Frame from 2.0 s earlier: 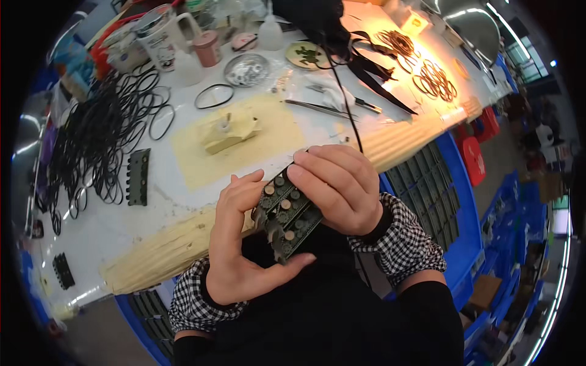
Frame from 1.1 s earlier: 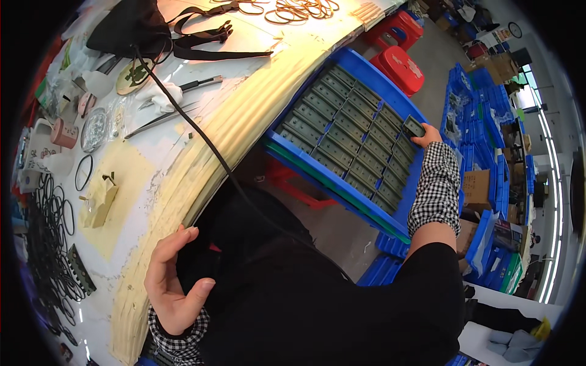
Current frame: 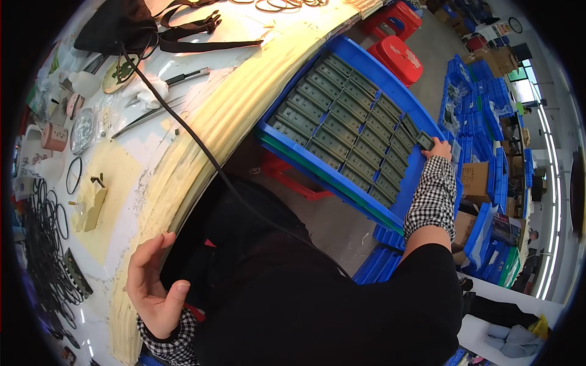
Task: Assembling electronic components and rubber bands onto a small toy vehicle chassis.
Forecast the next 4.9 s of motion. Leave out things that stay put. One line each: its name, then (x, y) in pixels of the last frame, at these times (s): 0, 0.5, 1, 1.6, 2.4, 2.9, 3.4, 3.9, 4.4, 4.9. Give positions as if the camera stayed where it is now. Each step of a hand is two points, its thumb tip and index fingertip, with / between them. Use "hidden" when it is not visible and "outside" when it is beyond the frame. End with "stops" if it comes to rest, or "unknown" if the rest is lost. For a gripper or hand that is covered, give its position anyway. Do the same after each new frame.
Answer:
stack of green toy tank chassis: hidden hidden hidden outside (101, 361) (101, 362) (102, 362) (103, 364) (102, 363) outside
single green toy tank chassis: hidden hidden hidden outside (102, 356) (105, 360) stops
left hand: (186, 281)/(155, 236) (187, 284)/(157, 238) (183, 278)/(159, 247) outside (115, 354)/(101, 354) (108, 358)/(100, 357) (112, 361)/(101, 358) (113, 361)/(102, 360) (115, 359)/(101, 359) (123, 349)/(98, 321)
right hand: (424, 153)/(434, 139) (422, 172)/(433, 156) (431, 146)/(439, 135) outside (286, 9)/(300, 9) (321, 19)/(322, 22) (316, 24)/(320, 27) (318, 25)/(321, 27) (317, 25)/(318, 27) (139, 255)/(87, 243)

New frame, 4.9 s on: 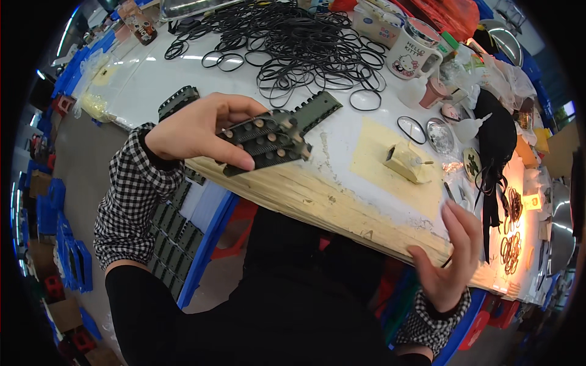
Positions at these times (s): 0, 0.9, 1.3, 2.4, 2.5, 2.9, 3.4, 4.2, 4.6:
stack of green toy tank chassis: (264, 142) (385, 203) (397, 188) (398, 183) (397, 181) (402, 179) (417, 153) stops
left hand: (249, 171)/(271, 127) (359, 188)/(365, 170) (351, 211)/(367, 160) (344, 212)/(357, 159) (342, 206)/(357, 156) (345, 208)/(360, 156) (349, 175)/(356, 134) (355, 193)/(369, 153) (355, 192)/(367, 154)
right hand: (412, 244)/(443, 208) (370, 215)/(381, 167) (369, 206)/(391, 163) (386, 206)/(417, 160) (383, 212)/(414, 161) (377, 211)/(402, 162) (437, 172)/(445, 165) (431, 168)/(428, 163) (432, 168)/(430, 164)

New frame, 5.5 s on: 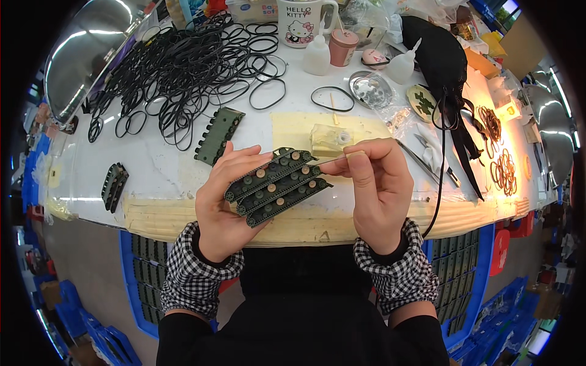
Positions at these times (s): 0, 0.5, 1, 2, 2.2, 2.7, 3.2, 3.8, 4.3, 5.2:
thin glue applicator needle: (333, 159) (357, 136) (332, 165) (342, 152) (319, 154) (311, 158) (357, 136) (313, 165) (357, 138) (315, 173)
right hand: (350, 158)/(347, 155) (370, 136)/(374, 135) (350, 163)/(347, 160) (356, 152)/(360, 146) (334, 153)/(332, 150) (325, 155)/(325, 152) (368, 138)/(374, 136) (326, 166)/(323, 159) (368, 140)/(375, 137) (326, 173)/(327, 167)

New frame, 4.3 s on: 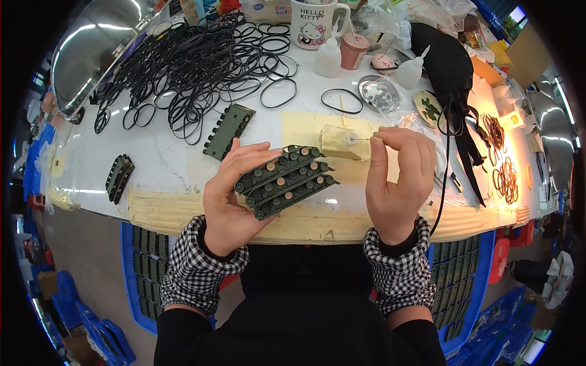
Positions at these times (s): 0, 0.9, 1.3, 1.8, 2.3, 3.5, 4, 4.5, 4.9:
thin glue applicator needle: (364, 139) (323, 170) (323, 169) (370, 137) (302, 160) (312, 168) (318, 163) (361, 152) (301, 182)
right hand: (375, 141)/(382, 138) (334, 171)/(335, 165) (335, 171)/(337, 165) (379, 141)/(385, 139) (311, 159)/(312, 154) (321, 169)/(325, 164) (327, 162)/(331, 156) (372, 153)/(378, 150) (309, 179)/(312, 175)

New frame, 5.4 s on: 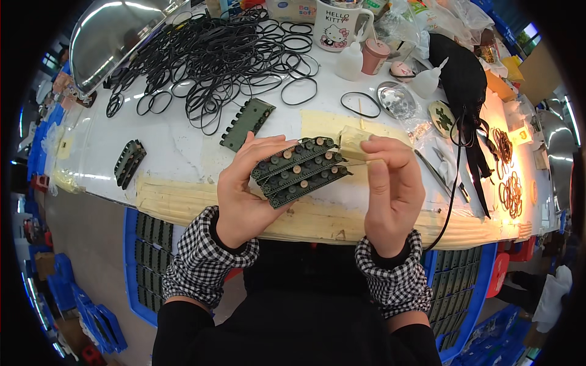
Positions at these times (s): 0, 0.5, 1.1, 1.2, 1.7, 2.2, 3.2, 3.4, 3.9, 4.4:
thin glue applicator needle: (358, 162) (384, 138) (310, 160) (309, 160) (317, 158) (309, 169) (389, 140) (334, 182) (307, 185) (390, 138)
left hand: (300, 191)/(293, 147) (299, 193)/(296, 149) (309, 195)/(303, 155) (309, 195)/(304, 154) (308, 195)/(303, 154) (306, 195)/(304, 154) (302, 189)/(290, 144) (303, 190)/(291, 145) (303, 190)/(291, 145) (300, 197)/(294, 150)
right hand: (364, 162)/(370, 159) (394, 142)/(400, 140) (319, 159)/(324, 153) (318, 159)/(323, 152) (322, 158)/(326, 152) (317, 168)/(322, 161) (396, 147)/(401, 145) (342, 177)/(345, 170) (311, 183)/(319, 176) (402, 140)/(406, 139)

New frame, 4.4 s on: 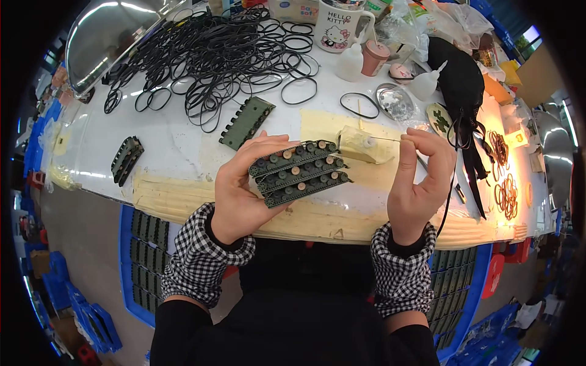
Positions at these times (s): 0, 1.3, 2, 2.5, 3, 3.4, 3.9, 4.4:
stack of green toy tank chassis: (299, 172) (315, 215) (314, 215) (312, 212) (317, 213) (315, 211) (310, 207) (316, 209)
thin glue applicator needle: (388, 139) (329, 164) (318, 196) (301, 198) (376, 141) (331, 202) (296, 212) (385, 141)
left hand: (298, 196)/(293, 150) (311, 238)/(326, 190) (310, 234)/(324, 189) (312, 232)/(322, 188) (311, 237)/(326, 191) (311, 233)/(324, 188) stops
right hand: (399, 142)/(403, 141) (355, 157)/(356, 150) (333, 188)/(336, 181) (315, 191)/(317, 186) (390, 141)/(393, 138) (344, 193)/(348, 187) (309, 209)/(313, 201) (398, 143)/(403, 141)

